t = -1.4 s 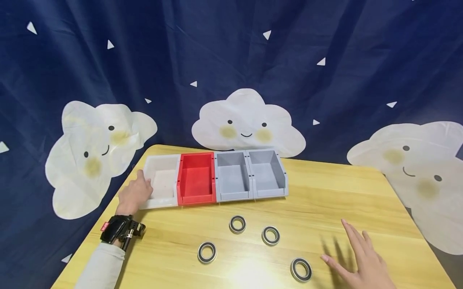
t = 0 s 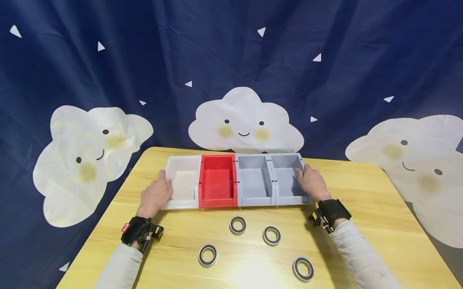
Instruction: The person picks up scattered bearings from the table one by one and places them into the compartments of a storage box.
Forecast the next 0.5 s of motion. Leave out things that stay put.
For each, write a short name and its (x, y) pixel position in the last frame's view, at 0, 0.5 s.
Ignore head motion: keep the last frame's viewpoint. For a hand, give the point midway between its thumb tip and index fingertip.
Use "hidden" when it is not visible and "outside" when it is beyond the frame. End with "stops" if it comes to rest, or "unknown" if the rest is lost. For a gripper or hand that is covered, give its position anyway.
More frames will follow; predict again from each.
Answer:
white, red and gray four-compartment storage box: (236, 181) (249, 185)
left hand: (166, 177) (178, 175)
right hand: (302, 172) (318, 181)

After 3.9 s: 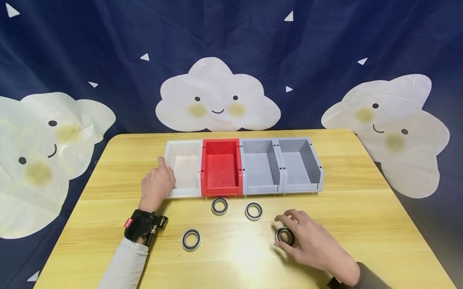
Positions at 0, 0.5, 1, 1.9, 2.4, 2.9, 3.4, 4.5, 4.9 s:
black and silver ring bearing: (284, 237) (284, 239) (284, 237) (303, 171) (301, 144) (297, 142) (291, 151) (288, 159) (289, 161)
right hand: (275, 233) (277, 242) (278, 240) (294, 171) (291, 145) (289, 142) (286, 152) (286, 161) (286, 154)

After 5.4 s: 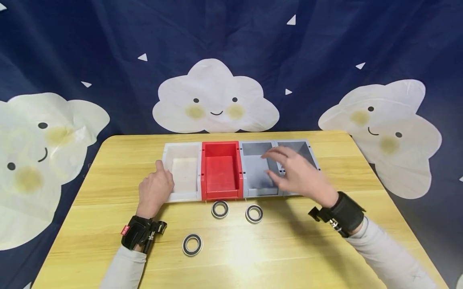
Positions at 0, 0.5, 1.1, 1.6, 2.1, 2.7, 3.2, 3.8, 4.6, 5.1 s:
black and silver ring bearing: (254, 214) (254, 214) (252, 214) (252, 214) (253, 214) (259, 203) (265, 176) (262, 151) (255, 154) (253, 159)
right hand: (264, 166) (245, 217) (249, 221) (249, 220) (249, 222) (254, 208) (256, 181) (254, 155) (251, 158) (253, 163)

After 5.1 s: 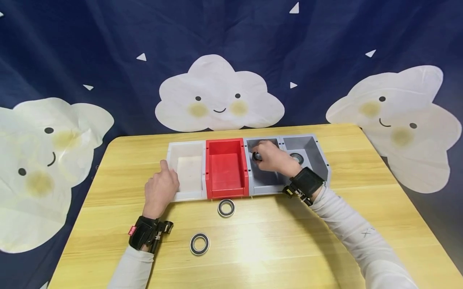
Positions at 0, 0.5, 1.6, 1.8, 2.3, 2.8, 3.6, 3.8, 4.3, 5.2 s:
left hand: (168, 170) (168, 170) (168, 170) (168, 170) (168, 170) (167, 168) (232, 203) (233, 208) (235, 218) (233, 214)
right hand: (258, 161) (258, 166) (299, 130) (320, 132) (319, 152) stops

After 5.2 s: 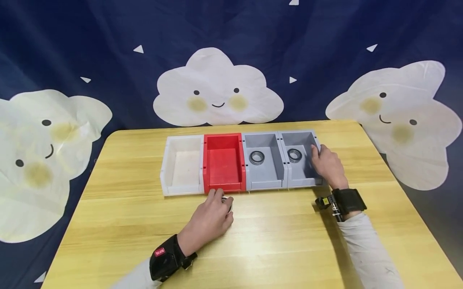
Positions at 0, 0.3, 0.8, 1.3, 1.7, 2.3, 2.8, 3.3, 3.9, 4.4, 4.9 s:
black and silver ring bearing: (225, 201) (223, 189) (217, 151) (227, 147) (228, 149) (230, 153) (229, 158) (224, 159) stops
left hand: (229, 209) (227, 192) (224, 151) (230, 154) (231, 154) (230, 158) (229, 163) (230, 158) (202, 185) (206, 230) (202, 242)

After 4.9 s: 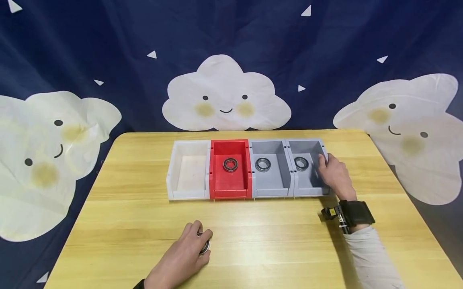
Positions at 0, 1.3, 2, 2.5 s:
black and silver ring bearing: (203, 244) (184, 175) (191, 155) (197, 160)
left hand: (206, 248) (191, 175) (197, 153) (200, 161)

